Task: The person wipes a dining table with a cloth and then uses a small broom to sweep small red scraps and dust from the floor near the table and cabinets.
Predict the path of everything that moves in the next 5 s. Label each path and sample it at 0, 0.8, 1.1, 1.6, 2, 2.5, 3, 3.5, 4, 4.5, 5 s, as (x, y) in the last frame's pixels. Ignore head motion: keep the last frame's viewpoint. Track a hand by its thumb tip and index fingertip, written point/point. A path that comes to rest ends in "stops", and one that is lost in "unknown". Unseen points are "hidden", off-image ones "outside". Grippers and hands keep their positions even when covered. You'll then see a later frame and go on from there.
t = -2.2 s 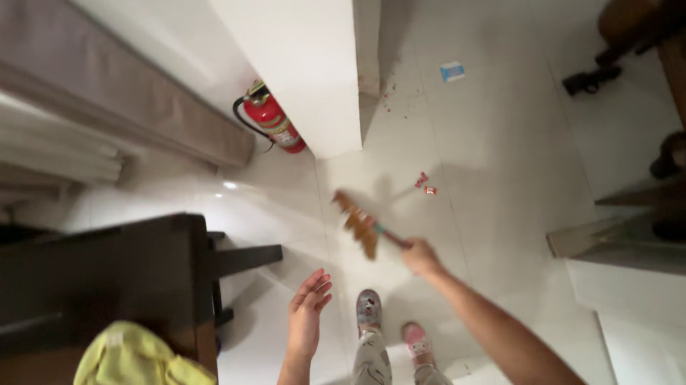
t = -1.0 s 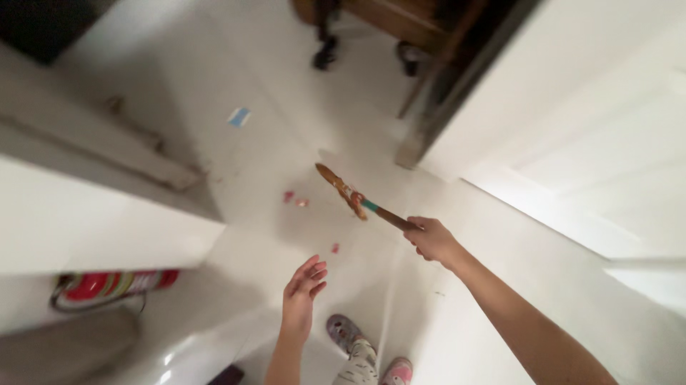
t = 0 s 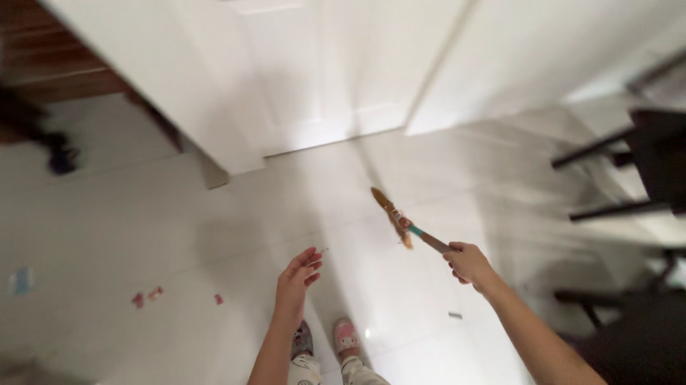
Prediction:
small brown broom with teal band: (411, 227) (499, 350) outside (404, 303) (462, 315) (541, 378) (473, 295) (592, 298) (567, 315) (457, 255) (487, 236)
left hand: (308, 270)/(313, 251) (350, 270)/(361, 262) (355, 279)/(369, 274) (365, 291)/(379, 285) (395, 299)/(409, 296) (424, 280)/(436, 275) (465, 280)/(474, 274) (478, 275)/(483, 270) (468, 268)/(472, 263) (455, 256)/(462, 248) (398, 243)/(402, 234)
right hand: (447, 256)/(448, 246) (482, 384)/outside outside (394, 336)/(394, 341) (480, 382)/(470, 376) outside (480, 340)/(472, 339) (577, 341)/(574, 338) (537, 326)/(550, 327) (442, 298)/(447, 286) (497, 289)/(501, 279)

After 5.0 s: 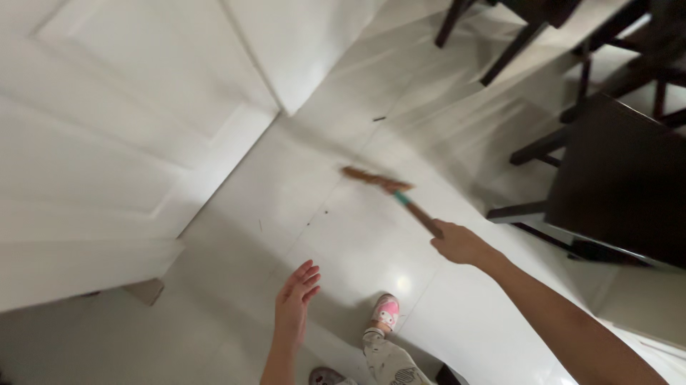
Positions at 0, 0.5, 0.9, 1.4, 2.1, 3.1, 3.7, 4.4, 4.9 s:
small brown broom with teal band: (397, 195) (356, 234) (254, 312) (274, 299) (191, 383) (312, 153) (289, 143) (168, 296) (211, 205)
left hand: (308, 282)/(310, 264) (224, 369)/(228, 341) outside outside outside (179, 318)/(178, 293) (194, 298)/(190, 277) (168, 343)/(159, 320) outside/(130, 375)
right hand: (435, 243)/(436, 226) (362, 279)/(368, 270) (290, 348)/(291, 326) (322, 336)/(330, 313) outside (339, 180)/(342, 178) (305, 168)/(308, 166) (212, 260)/(219, 262) (227, 227)/(236, 216)

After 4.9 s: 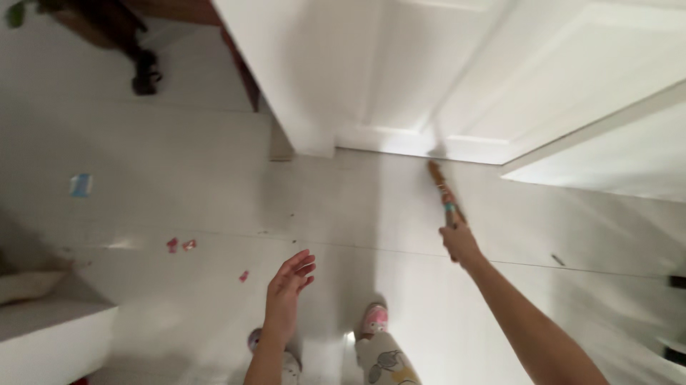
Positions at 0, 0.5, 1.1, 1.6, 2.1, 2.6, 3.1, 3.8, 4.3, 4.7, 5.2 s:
small brown broom with teal band: (449, 204) (323, 200) (201, 211) (312, 232) (179, 267) (177, 277) (266, 305) (84, 293) (184, 258) (161, 289) outside
crumpled red wrapper: (171, 245) (171, 245) (171, 245) (171, 245) (171, 245) (171, 245) (171, 245) outside outside outside outside
red and white wrapper: (190, 245) (190, 245) (190, 245) (190, 245) (190, 245) (190, 245) (190, 245) outside outside outside outside
small red scrap: (243, 276) (243, 276) (243, 276) (243, 276) (243, 276) (243, 276) (243, 276) (154, 269) (146, 264) stops
left hand: (301, 276)/(308, 253) (203, 308)/(208, 281) (107, 318)/(120, 289) (63, 344)/(76, 313) (57, 368)/(69, 335) outside/(118, 374) outside outside outside outside outside
right hand: (441, 232)/(449, 230) (312, 239)/(320, 231) (267, 241)/(276, 231) (308, 259)/(313, 265) (195, 306)/(200, 300) (232, 309)/(244, 293) (263, 328)/(264, 329) (154, 299)/(163, 296) (215, 274)/(217, 278) (164, 310)/(167, 311) (69, 299)/(78, 301)

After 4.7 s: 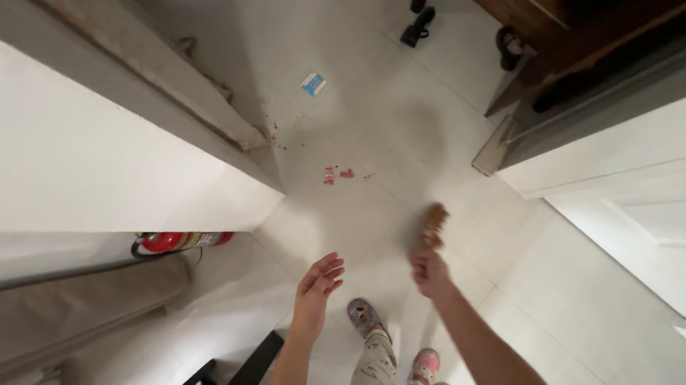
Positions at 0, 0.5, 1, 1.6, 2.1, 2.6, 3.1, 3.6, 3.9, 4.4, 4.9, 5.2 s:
small brown broom with teal band: (429, 237) (347, 185) (482, 159) (500, 163) (413, 154) (349, 98) (409, 156) (307, 133) (359, 93) (476, 84) (374, 90) (333, 55)
crumpled red wrapper: (346, 173) (319, 159) stops
red and white wrapper: (329, 172) (316, 168) (313, 166) (313, 166) (313, 166) (313, 166) (313, 166) (292, 162) (261, 143) stops
left hand: (329, 280)/(335, 256) (328, 275)/(333, 252) (378, 222)/(380, 204) (409, 173)/(408, 159) (363, 182)/(364, 167) (321, 163)/(325, 149) (272, 176)/(278, 161) (254, 178)/(260, 163) (272, 157)/(277, 142) (324, 112)/(324, 102) (335, 90)/(331, 79) (328, 80)/(325, 73)
right hand: (419, 253)/(427, 258) (405, 210)/(413, 216) (502, 181)/(506, 184) (501, 186)/(500, 188) (412, 183)/(415, 186) (391, 149)/(387, 148) (392, 178)/(394, 178) (351, 156)/(354, 158) (411, 113)/(416, 114) (477, 105)/(483, 108) (396, 117)/(399, 115) (399, 58)/(395, 65)

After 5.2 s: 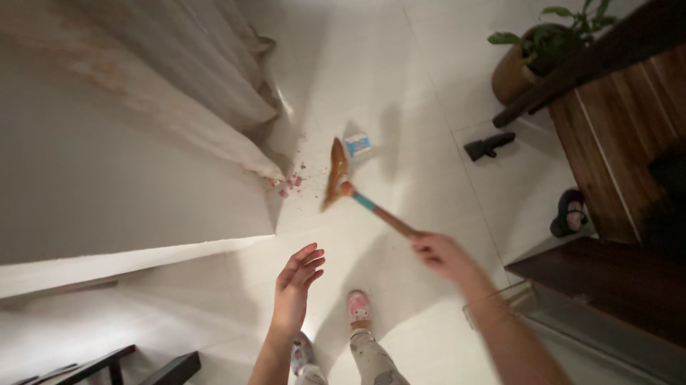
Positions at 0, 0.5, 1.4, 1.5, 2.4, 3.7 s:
small brown broom with teal band: (355, 195) (472, 202) (283, 254) (277, 270) outside (166, 340)
left hand: (309, 266)/(315, 248) (277, 272)/(284, 253) outside outside outside outside
right hand: (414, 239)/(409, 238) (472, 235)/(481, 241) (324, 272)/(325, 274) (317, 286)/(321, 284) (164, 375)/(169, 365) (149, 306)/(142, 294)

